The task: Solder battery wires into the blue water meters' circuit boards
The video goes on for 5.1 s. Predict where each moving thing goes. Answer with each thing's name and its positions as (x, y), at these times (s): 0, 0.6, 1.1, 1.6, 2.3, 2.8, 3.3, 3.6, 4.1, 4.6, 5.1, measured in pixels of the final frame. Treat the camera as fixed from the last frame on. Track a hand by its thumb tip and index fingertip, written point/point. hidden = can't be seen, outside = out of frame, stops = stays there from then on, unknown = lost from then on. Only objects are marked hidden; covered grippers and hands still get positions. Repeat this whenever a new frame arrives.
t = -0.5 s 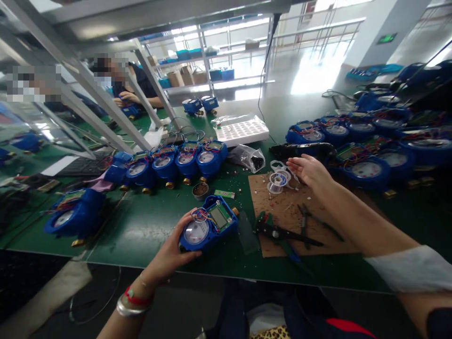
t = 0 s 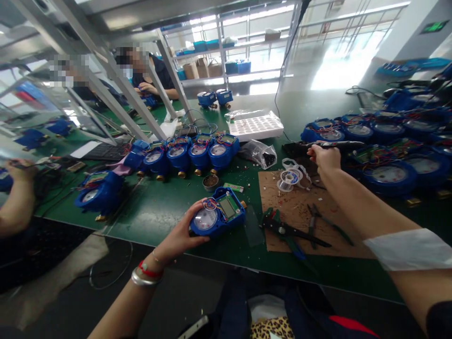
black soldering iron: (331, 145) (308, 165) (292, 191) (291, 205) (290, 215) (289, 215) (289, 214) (289, 216) (288, 203) (289, 196) (289, 193)
left hand: (208, 237)/(206, 204) (211, 237)/(201, 205) (204, 224)/(194, 206) stops
right hand: (313, 143)/(313, 146) (301, 164)/(303, 165) (262, 202)/(267, 201) (260, 210)/(262, 208) (259, 217)/(261, 215) (258, 217)/(260, 214) (259, 217)/(260, 215) (259, 217)/(259, 215) (259, 211)/(260, 210) (259, 208)/(261, 206) (258, 206)/(260, 205)

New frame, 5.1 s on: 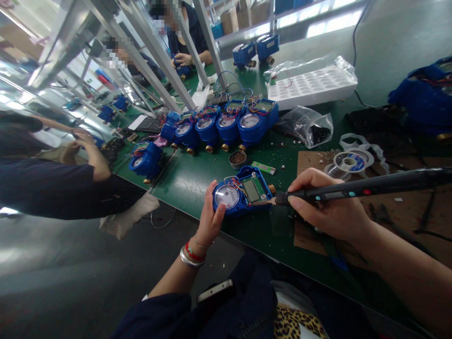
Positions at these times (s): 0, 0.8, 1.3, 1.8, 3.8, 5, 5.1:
black soldering iron: (352, 189) (351, 187) (358, 188) (356, 187) (435, 183) (328, 187) (328, 187)
left hand: (223, 204)/(216, 184) (246, 211)/(247, 203) (247, 205)/(249, 205) (246, 205)/(247, 204) (168, 216)/(168, 216) (241, 215)/(221, 183) unknown
right hand: (290, 197)/(294, 197) (289, 197)/(292, 197) (291, 196)/(295, 196) (290, 197)/(296, 197) (336, 184)/(340, 185) (291, 194)/(292, 191) (290, 194)/(291, 191)

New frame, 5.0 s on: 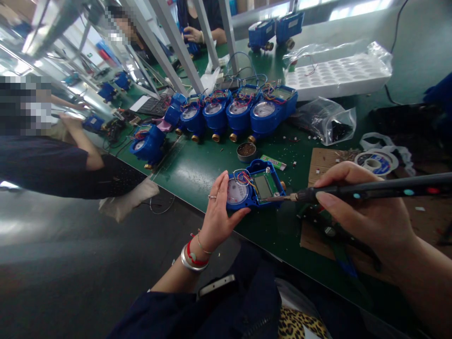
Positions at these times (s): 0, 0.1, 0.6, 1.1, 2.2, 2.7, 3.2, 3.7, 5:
black soldering iron: (367, 190) (366, 190) (365, 190) (368, 200) (370, 210) (371, 206) (370, 204) (370, 200) hidden
right hand: (315, 194)/(318, 191) (313, 194)/(316, 190) (312, 194)/(314, 192) (314, 200)/(319, 197) (312, 205)/(317, 202) (312, 204)/(318, 199) (313, 203)/(317, 198) (314, 200)/(317, 195) outside

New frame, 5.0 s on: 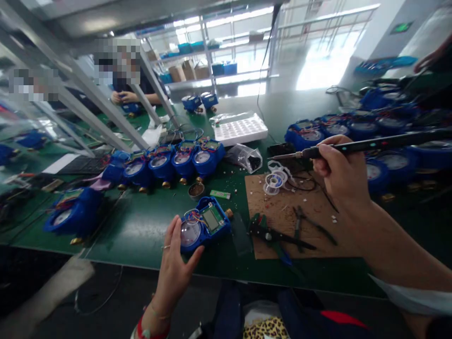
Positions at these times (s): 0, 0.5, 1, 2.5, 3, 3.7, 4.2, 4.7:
black soldering iron: (346, 148) (334, 135) (296, 149) stops
white foam tray in plastic wrap: (239, 128) (239, 128) (239, 128) (211, 107) (138, 168) outside (68, 330) outside
left hand: (200, 243)/(180, 219) (180, 251)/(165, 229) (163, 250)/(152, 234) unknown
right hand: (318, 149)/(320, 151) (313, 138)/(312, 144) (274, 155)/(274, 159) (204, 62)/(204, 70) (26, 48)/(56, 81) unknown

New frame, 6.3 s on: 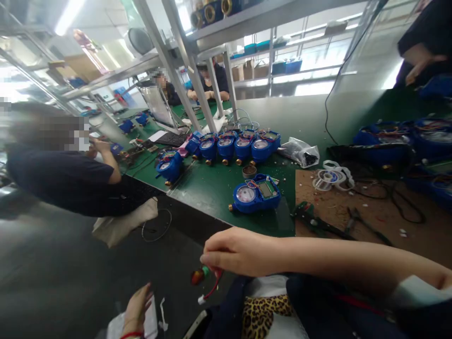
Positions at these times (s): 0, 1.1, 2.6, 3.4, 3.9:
small battery with red and black wires: (200, 275) hidden (289, 261) (333, 266) (314, 254)
green and black wire stripper: (319, 223) (319, 223) hidden (325, 205) (325, 210)
left hand: (164, 260)/(166, 261) (303, 250)/(306, 246) (324, 211)/(329, 218) (334, 217)/(329, 221) (330, 214)/(322, 220)
right hand: (200, 265)/(213, 275) (314, 246)/(315, 259) unknown

